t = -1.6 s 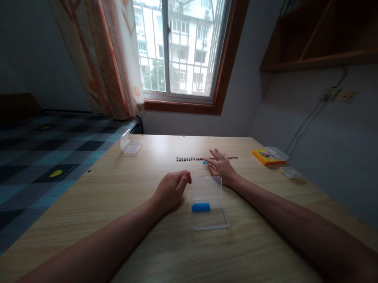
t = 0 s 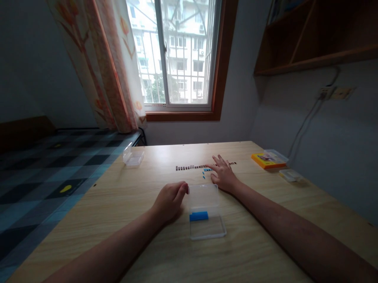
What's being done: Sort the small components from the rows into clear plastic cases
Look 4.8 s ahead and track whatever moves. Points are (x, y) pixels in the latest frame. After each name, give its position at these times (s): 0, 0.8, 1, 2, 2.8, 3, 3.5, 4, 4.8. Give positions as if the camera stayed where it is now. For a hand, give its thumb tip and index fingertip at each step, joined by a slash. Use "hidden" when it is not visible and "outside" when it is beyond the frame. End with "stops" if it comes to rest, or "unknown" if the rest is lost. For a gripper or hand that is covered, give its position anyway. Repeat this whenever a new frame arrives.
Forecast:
small blue component: (204, 178) (210, 175) (221, 161) (213, 221) (211, 218) (212, 217) (210, 215) stops
left hand: (186, 185)/(187, 196) (186, 184)/(188, 196) (186, 184)/(188, 196) (187, 182)/(189, 196) (190, 187)/(191, 199) (191, 188)/(192, 200) (192, 191)/(193, 201) (192, 190)/(193, 201) (189, 186)/(191, 198)
right hand: (213, 175)/(205, 166) (211, 175)/(209, 176) (222, 163)/(220, 162) (216, 224)/(215, 227) (218, 218)/(216, 225) (218, 218)/(217, 226) (216, 216)/(212, 221) (216, 216)/(213, 221) (222, 178)/(215, 172)

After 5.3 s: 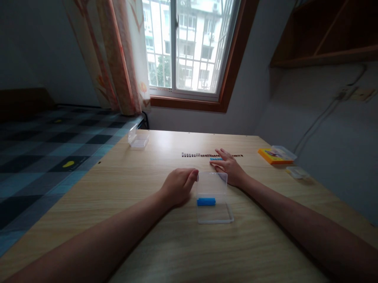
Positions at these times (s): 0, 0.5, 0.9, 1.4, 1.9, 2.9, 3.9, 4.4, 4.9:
small blue component: (211, 164) (213, 167) (214, 169) (236, 177) (218, 211) (220, 210) (214, 198) stops
right hand: (215, 166)/(210, 164) (216, 168)/(213, 167) (215, 168)/(214, 170) (237, 176)/(235, 178) (223, 213)/(222, 219) (227, 208)/(232, 217) (222, 201)/(218, 205) (223, 199)/(218, 203) (231, 174)/(225, 175)

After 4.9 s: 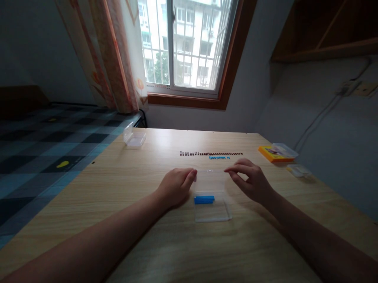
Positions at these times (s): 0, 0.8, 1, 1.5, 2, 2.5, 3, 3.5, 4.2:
small blue component: (210, 157) (210, 157) (209, 159) (212, 166) (219, 169) (230, 167) (237, 184) (220, 202) (219, 208)
right hand: (230, 173)/(224, 174) (214, 160)/(208, 156) (212, 161)/(208, 159) (216, 168)/(214, 168) (222, 176)/(219, 172) (230, 169)/(228, 170) (234, 186)/(230, 186) (220, 205)/(218, 207) (220, 208)/(217, 211)

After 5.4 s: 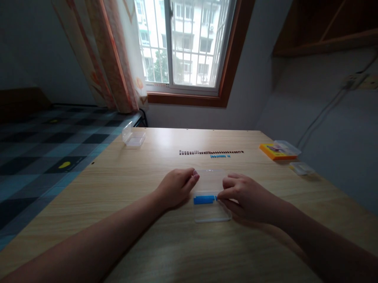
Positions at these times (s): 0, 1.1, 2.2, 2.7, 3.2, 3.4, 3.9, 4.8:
small blue component: (211, 156) (211, 156) (211, 162) (214, 163) (228, 170) (237, 169) (219, 203) (219, 201)
left hand: (198, 176)/(195, 185) (198, 174)/(195, 184) (194, 169)/(194, 180) stops
right hand: (223, 200)/(228, 208) (232, 177)/(224, 178) (215, 164)/(211, 163) (217, 165)/(214, 165) (230, 171)/(229, 173) (237, 171)/(236, 172) (224, 207)/(218, 209) (224, 202)/(227, 213)

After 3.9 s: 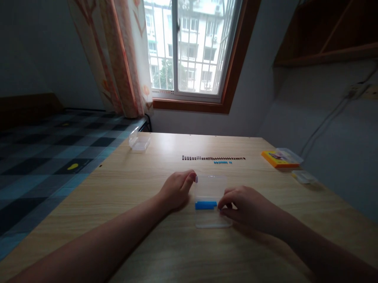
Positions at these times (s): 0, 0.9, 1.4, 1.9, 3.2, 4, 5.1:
small blue component: (220, 209) (220, 207) (217, 200) (217, 200) (217, 201) stops
right hand: (225, 213)/(219, 216) (226, 208)/(228, 220) (222, 203)/(220, 212) (222, 201)/(218, 208) (226, 188)/(220, 190) (226, 204)/(221, 209) (229, 169)/(224, 162)

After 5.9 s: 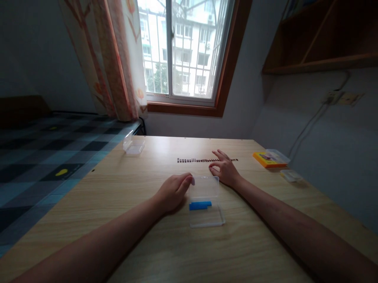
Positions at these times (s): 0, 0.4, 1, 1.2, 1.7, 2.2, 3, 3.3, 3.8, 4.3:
small blue component: (209, 167) (220, 177) (221, 196) (211, 210) (211, 213) (214, 215) (212, 209) (212, 207) (211, 210) (209, 206)
right hand: (212, 168)/(209, 169) (223, 177)/(220, 177) (226, 197)/(222, 198) (215, 211)/(212, 215) (213, 213)/(211, 217) (218, 210)/(213, 215) (217, 209)/(211, 214) (216, 207)/(212, 212) (217, 208)/(214, 212) (215, 207)/(214, 216)

